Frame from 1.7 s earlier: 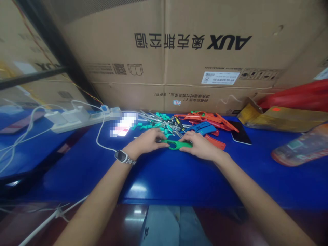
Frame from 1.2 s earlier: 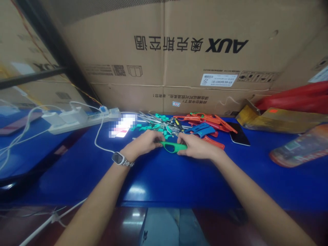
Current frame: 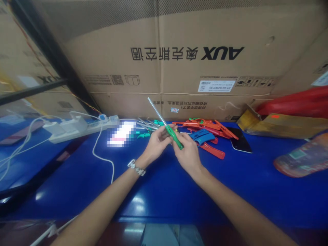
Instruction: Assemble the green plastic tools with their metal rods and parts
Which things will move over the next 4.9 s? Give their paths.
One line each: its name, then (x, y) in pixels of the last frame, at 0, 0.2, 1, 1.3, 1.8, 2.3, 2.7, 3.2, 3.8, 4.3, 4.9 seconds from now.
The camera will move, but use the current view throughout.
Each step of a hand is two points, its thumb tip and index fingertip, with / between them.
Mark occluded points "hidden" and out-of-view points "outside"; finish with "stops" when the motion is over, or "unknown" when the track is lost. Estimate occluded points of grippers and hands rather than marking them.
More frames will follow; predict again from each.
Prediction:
green plastic tool body with metal rod: (173, 135) (171, 135) (168, 138) (167, 142) (167, 141) (168, 143) (167, 143) (169, 143) (169, 143) (169, 142) (160, 139)
left hand: (176, 137)/(177, 127) (176, 136)/(176, 128) (166, 127)/(169, 132) (166, 128)/(172, 135) (172, 141)/(172, 144) (172, 147)/(172, 145) (172, 145)/(173, 145) (174, 147)/(172, 148) (172, 146)/(170, 147) (172, 145)/(169, 145) (164, 140)/(164, 143)
right hand: (173, 140)/(170, 130) (171, 140)/(168, 130) (165, 143)/(161, 141) (162, 143)/(158, 145) (172, 132)/(173, 134) (171, 136)/(173, 139) (173, 135)/(178, 139) (175, 134)/(179, 140) (173, 135)/(179, 138) (171, 134)/(179, 138) (166, 137)/(169, 139)

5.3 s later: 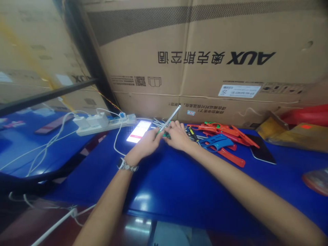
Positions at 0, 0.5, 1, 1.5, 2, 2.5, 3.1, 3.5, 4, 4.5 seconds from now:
green plastic tool body with metal rod: (159, 133) (168, 137) (174, 143) (173, 143) (173, 143) (173, 143) (174, 143) (179, 144) stops
small teal plastic piece: hidden hidden (208, 129) (204, 131) hidden hidden (196, 136) hidden hidden hidden
left hand: (165, 132)/(161, 139) (173, 136)/(173, 138) (177, 145)/(173, 147) (177, 145)/(173, 147) (176, 144)/(173, 147) (176, 145)/(173, 147) (177, 145)/(173, 146) (179, 147)/(178, 140) (176, 149)/(180, 139) (182, 149)/(182, 138)
right hand: (164, 138)/(164, 134) (178, 128)/(178, 129) (209, 125)/(211, 128) (202, 130)/(203, 132) (202, 132)/(203, 132) (199, 134)/(201, 137) (192, 138)/(191, 137) (183, 142)/(182, 143) (178, 140)/(186, 148) (179, 139)/(179, 148)

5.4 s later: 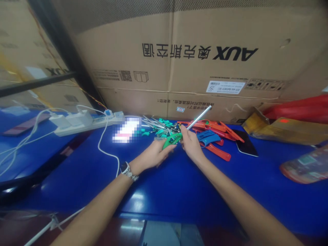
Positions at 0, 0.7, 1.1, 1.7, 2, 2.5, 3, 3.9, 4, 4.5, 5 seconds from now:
green plastic tool body with metal rod: (172, 139) (174, 139) (173, 139) (172, 142) (162, 140) (160, 139) (158, 141) (157, 136) (160, 136) (165, 141) (172, 140)
small teal plastic piece: hidden hidden hidden hidden hidden hidden hidden (207, 122) (193, 132) hidden hidden
left hand: (175, 145)/(171, 152) (175, 147)/(166, 152) (174, 146)/(166, 150) (174, 146)/(173, 143) (171, 144)/(170, 145) (164, 142)/(164, 138) (166, 141)/(163, 143) (162, 137)/(158, 140) (164, 136)/(160, 139) (176, 112)/(177, 121) (172, 134)/(171, 129)
right hand: (182, 125)/(184, 140) (187, 124)/(181, 134) (183, 126)/(183, 132) (174, 132)/(179, 145) (188, 123)/(192, 134) (199, 117)/(197, 125) (181, 124)/(181, 132) (204, 115)/(205, 124) (191, 123)/(194, 129) (168, 144)/(168, 142) (166, 145)/(168, 142)

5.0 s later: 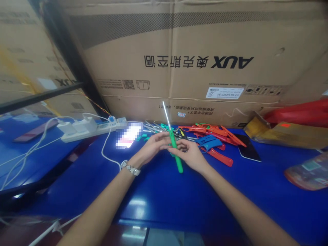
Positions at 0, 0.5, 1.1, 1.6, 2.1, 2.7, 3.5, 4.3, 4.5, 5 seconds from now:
green plastic tool body with metal rod: (174, 145) (174, 145) (171, 147) (175, 157) (176, 157) (176, 157) (166, 152) (165, 152) stops
green plastic handle cover: hidden hidden (176, 145) (175, 138) (179, 134) (183, 139) stops
left hand: (174, 140)/(173, 134) (172, 141)/(172, 135) (167, 143)/(167, 140) (164, 153)/(165, 155) (154, 148)/(160, 147) (161, 149)/(164, 149) (164, 151)/(167, 151) (164, 152)/(167, 153) stops
right hand: (169, 150)/(170, 148) (168, 153)/(171, 148) (172, 146)/(171, 146) (177, 140)/(174, 136) (181, 138)/(179, 128) (169, 155)/(170, 151) (166, 154)/(168, 152) (167, 153)/(169, 153) (167, 153)/(168, 152) (167, 154)/(168, 156)

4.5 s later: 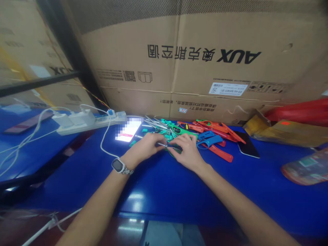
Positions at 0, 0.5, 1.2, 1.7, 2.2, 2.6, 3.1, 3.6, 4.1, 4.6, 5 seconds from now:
green plastic tool body with metal rod: (168, 147) (168, 148) (176, 152) (176, 152) (176, 152) (176, 152) (176, 152) (176, 152) (176, 152) (176, 152) (171, 152)
black cylindrical part: (176, 147) (175, 149) (184, 145) (181, 141) (189, 143) (188, 143) (184, 143) (176, 138) (187, 142) (177, 144) (179, 145)
left hand: (164, 147)/(166, 147) (165, 149)/(167, 149) (168, 145)/(165, 150) (168, 145)/(166, 148) (169, 145)/(167, 147) (168, 145)/(167, 146) (164, 148)/(165, 147) (164, 143)/(164, 145) (174, 146)/(176, 144) (162, 146)/(163, 144) (162, 147)/(162, 145)
right hand: (168, 148)/(169, 146) (168, 149)/(169, 151) (179, 146)/(175, 142) (174, 144)/(176, 143) (179, 142)/(178, 141) (178, 141)/(176, 143) (177, 143)/(177, 144) (173, 142)/(174, 142) (177, 144)/(177, 146) (172, 149)/(174, 151) (173, 148)/(172, 152)

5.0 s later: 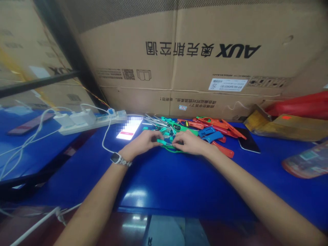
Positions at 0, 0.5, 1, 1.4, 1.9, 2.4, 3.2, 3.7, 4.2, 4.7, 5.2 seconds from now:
green plastic tool body with metal rod: (172, 148) (179, 150) (177, 152) (177, 152) (172, 150) stops
black cylindrical part: (180, 142) (188, 145) (189, 151) (186, 145) (185, 152) (184, 150) (183, 141) (182, 142) (182, 147) (185, 145) (185, 147)
teal plastic trigger piece: hidden hidden hidden hidden hidden (165, 139) (170, 140) (167, 141) (167, 144) (168, 142) (170, 146)
left hand: (163, 144)/(163, 142) (166, 141)/(168, 138) (169, 151)/(171, 149) (170, 152)/(170, 149) (163, 146)/(165, 144) (166, 143)/(168, 139) (174, 144)/(171, 140) (169, 136)/(166, 139) (167, 140)/(168, 141) (167, 144)/(168, 141) (170, 147)/(168, 151)
right hand: (173, 145)/(173, 149) (179, 148)/(181, 148) (185, 155)/(187, 153) (181, 146)/(181, 145) (178, 152)/(175, 152) (178, 151)/(175, 149) (172, 138)/(172, 140) (171, 142)/(170, 139) (172, 147)/(170, 147) (173, 144)/(171, 144) (173, 149)/(172, 147)

